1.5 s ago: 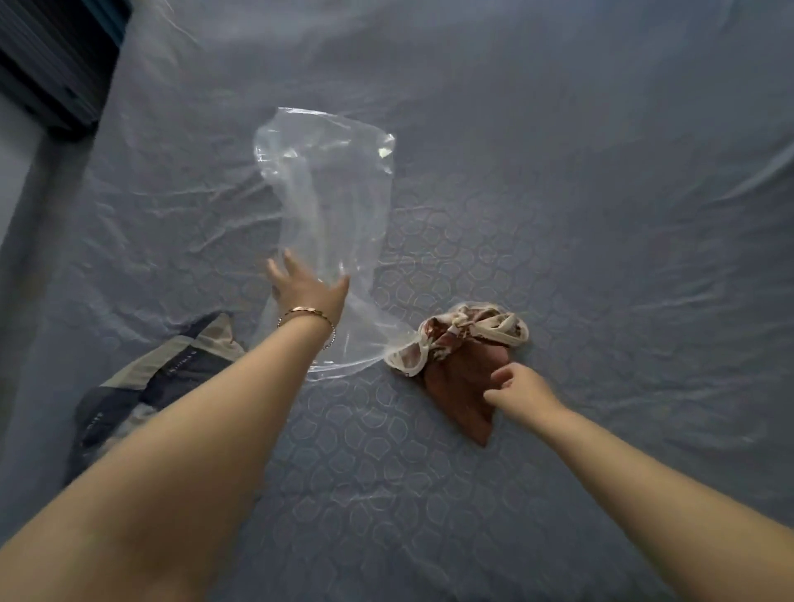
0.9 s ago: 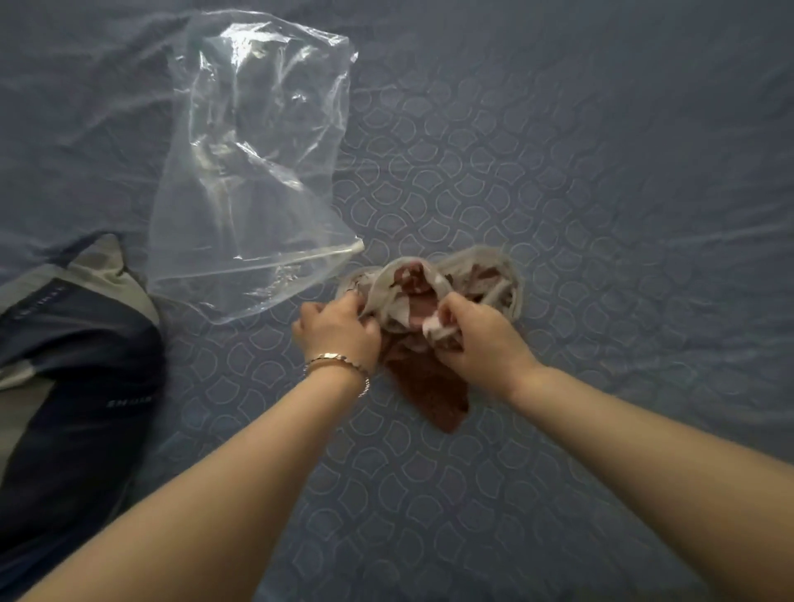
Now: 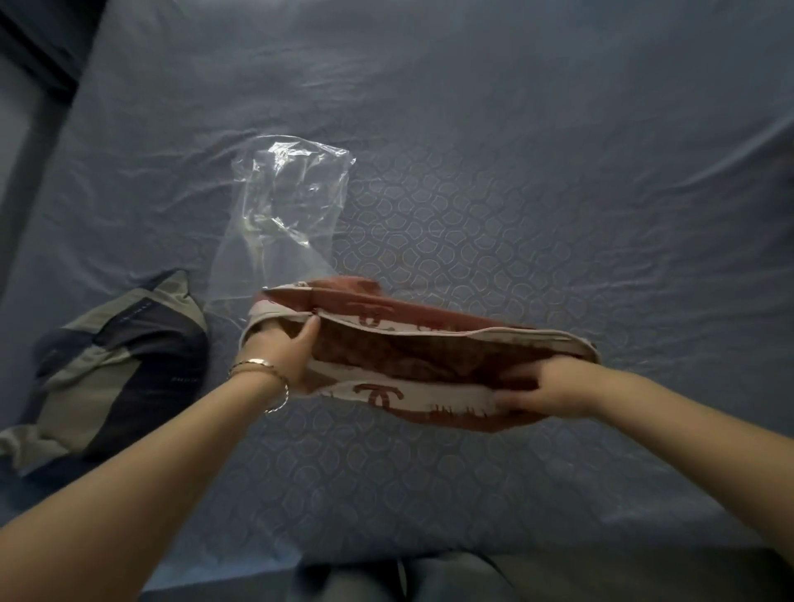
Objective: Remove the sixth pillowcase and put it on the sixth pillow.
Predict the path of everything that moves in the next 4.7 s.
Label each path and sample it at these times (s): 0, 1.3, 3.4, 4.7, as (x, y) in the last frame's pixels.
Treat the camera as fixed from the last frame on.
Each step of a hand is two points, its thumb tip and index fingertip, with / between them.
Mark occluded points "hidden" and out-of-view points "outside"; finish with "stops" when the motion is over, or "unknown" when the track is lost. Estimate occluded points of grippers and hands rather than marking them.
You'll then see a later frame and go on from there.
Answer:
brown floral pillowcase: (416, 360) (450, 349) (450, 349) (384, 353)
navy and beige checked pillow: (114, 372) (118, 397) (332, 389) (504, 432)
left hand: (320, 314)/(296, 316) (121, 382)/(78, 361) (326, 416)/(323, 417) (428, 419)/(432, 361)
right hand: (490, 396)/(489, 374) (232, 381)/(235, 377) (353, 381)/(366, 390) (532, 404)/(543, 381)

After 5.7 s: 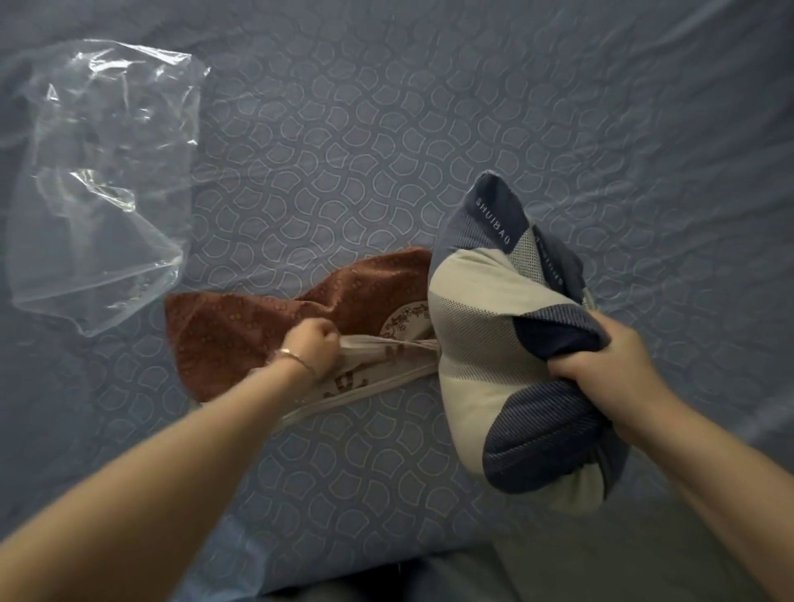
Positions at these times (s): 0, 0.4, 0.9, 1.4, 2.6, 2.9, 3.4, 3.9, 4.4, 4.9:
brown floral pillowcase: (310, 325) (263, 310) (270, 288) (267, 316) (263, 373) (260, 380) (326, 232) (322, 288) (411, 227) (438, 210)
navy and beige checked pillow: (521, 360) (440, 409) (344, 455) (394, 440) (378, 410) (377, 409) (381, 393) (416, 404) (410, 383) (377, 367)
left hand: (334, 337)/(338, 346) (240, 180)/(251, 207) (244, 315)/(253, 296) (155, 340)/(176, 344) (292, 250)/(301, 222) (309, 227)/(311, 203) (291, 315)/(287, 283) (322, 429)/(319, 428) (231, 368)/(237, 361) (297, 439)/(289, 439)
right hand: (539, 361)/(542, 337) (457, 423)/(421, 372) (375, 420)/(363, 397) (437, 381)/(438, 386) (392, 410)/(383, 388) (383, 401)/(375, 384) (399, 363)/(390, 329) (439, 349)/(434, 342) (483, 342)/(462, 313) (501, 307)/(485, 297)

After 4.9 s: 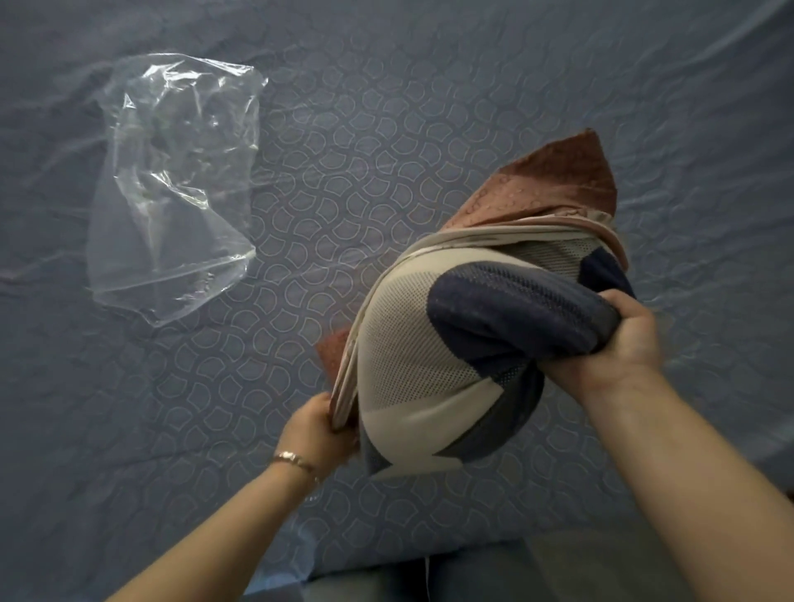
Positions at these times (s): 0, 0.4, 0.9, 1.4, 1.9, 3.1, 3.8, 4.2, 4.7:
brown floral pillowcase: (502, 211) (512, 213) (320, 311) (359, 302) (372, 340) (287, 320) (322, 299) (481, 245) (489, 237)
navy and beige checked pillow: (465, 348) (423, 313) (427, 286) (467, 255) (451, 262) (440, 283) (435, 304) (457, 358) (463, 361)
left hand: (360, 424)/(354, 423) (310, 349)/(293, 346) (318, 357)/(322, 327) (313, 323)/(311, 301) (342, 356)/(339, 323) (293, 366)/(277, 352) (328, 296)/(318, 281) (365, 318)/(356, 334) (344, 276)/(357, 283)
right hand: (584, 294)/(574, 283) (470, 231)/(459, 233) (376, 333)/(351, 308) (459, 242)/(444, 233) (432, 241)/(380, 208) (387, 377)/(391, 355) (452, 256)/(443, 175) (463, 308)/(465, 300) (474, 256)/(477, 248)

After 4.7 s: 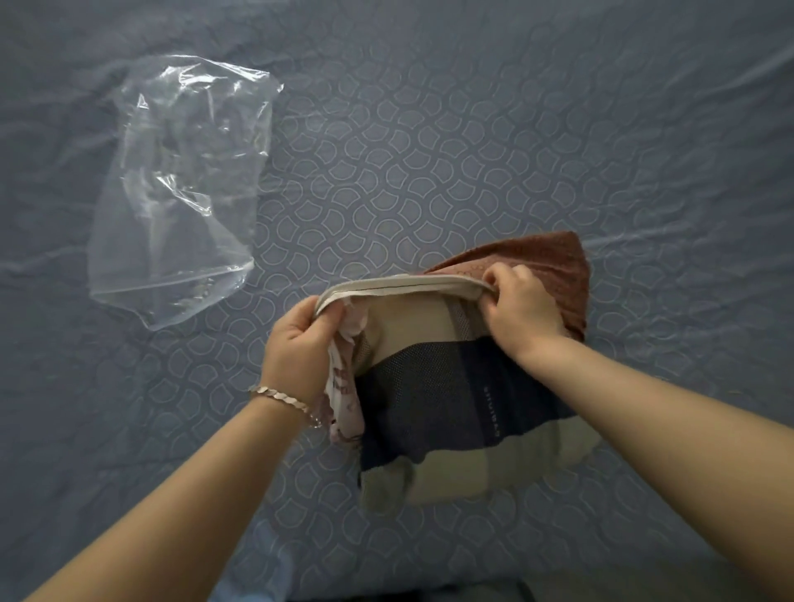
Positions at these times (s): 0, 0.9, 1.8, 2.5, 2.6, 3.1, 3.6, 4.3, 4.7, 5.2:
brown floral pillowcase: (496, 267) (473, 360) (461, 344) (454, 348) (451, 349) (461, 368) (468, 363) (462, 367) (409, 403) (413, 461)
navy and beige checked pillow: (459, 397) (464, 493) (463, 474) (451, 478) (451, 480) (464, 503) (498, 485) (450, 496) (445, 522) (430, 339)
left hand: (339, 299)/(351, 309) (423, 460)/(404, 446) (364, 373)/(350, 371) (397, 359)/(386, 341) (407, 367)/(395, 364) (388, 411)/(391, 400) (447, 465)/(445, 460) (391, 450)/(344, 426) (256, 487)/(284, 473) (375, 440)/(397, 367)
right hand: (480, 283)/(484, 274) (552, 493)/(553, 410) (408, 429)/(407, 375) (439, 357)/(449, 357) (443, 364)/(453, 366) (507, 418)/(510, 413) (543, 415)/(543, 409) (572, 482)/(562, 447) (635, 486)/(619, 474) (417, 445)/(433, 371)

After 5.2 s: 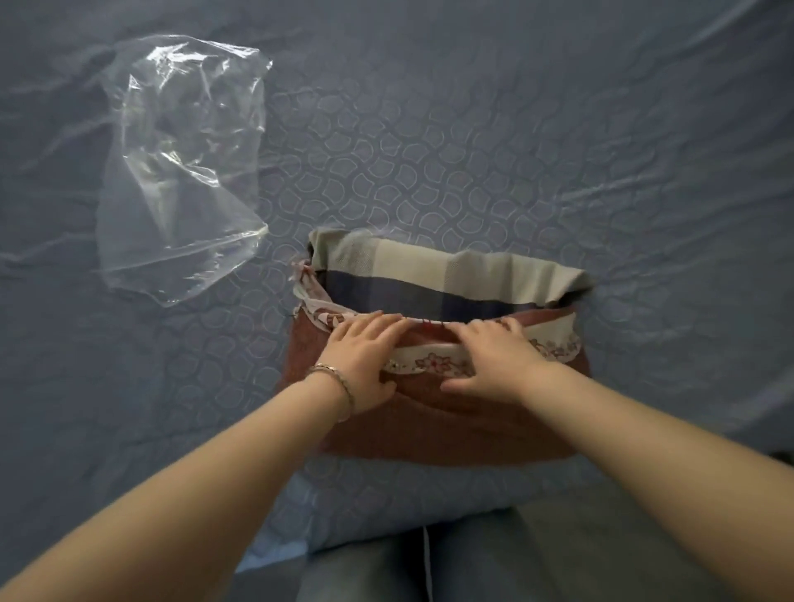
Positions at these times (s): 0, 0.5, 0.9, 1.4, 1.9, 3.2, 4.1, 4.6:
brown floral pillowcase: (434, 391) (432, 402) (437, 332) (443, 336) (443, 358) (338, 363) (394, 346) (407, 344)
navy and beige checked pillow: (440, 283) (443, 306) (437, 229) (507, 238) (439, 251) (329, 404) (402, 385) (439, 380)
left hand: (399, 376)/(413, 310) (397, 413)/(377, 386) (332, 231)/(308, 229) (321, 223)/(322, 226) (336, 266)/(306, 278) (137, 438)/(133, 423) (548, 356)/(501, 319) (543, 354)/(529, 351)
right hand: (436, 377)/(443, 315) (454, 430)/(456, 417) (523, 264)/(545, 262) (557, 267)/(588, 261) (539, 266)/(585, 272) (230, 393)/(228, 384) (578, 356)/(601, 345) (629, 367)/(630, 369)

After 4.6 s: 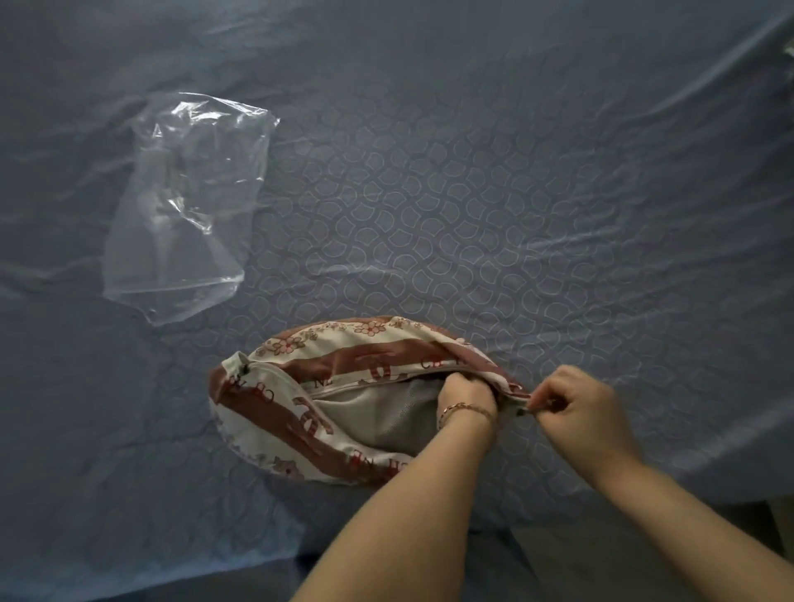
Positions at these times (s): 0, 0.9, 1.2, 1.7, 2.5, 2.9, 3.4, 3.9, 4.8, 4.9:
brown floral pillowcase: (354, 379) (330, 385) (318, 389) (316, 394) (330, 399) (327, 400) (354, 389) (347, 400) outside outside
navy and beige checked pillow: (378, 413) (367, 406) (349, 410) (348, 410) hidden hidden hidden hidden hidden hidden
left hand: (478, 395)/(472, 390) (220, 391)/(220, 382) (215, 400)/(222, 391) (206, 411)/(218, 407) (290, 425)/(285, 389) (266, 392)/(265, 398) (291, 371)/(286, 376) (295, 387)/(294, 390) outside outside
right hand: (544, 414)/(531, 418) (199, 383)/(220, 395) (186, 406)/(201, 415) (191, 401)/(206, 425) (301, 393)/(307, 425) (433, 361)/(439, 373) (529, 358)/(571, 348) (362, 382)/(360, 380) unknown

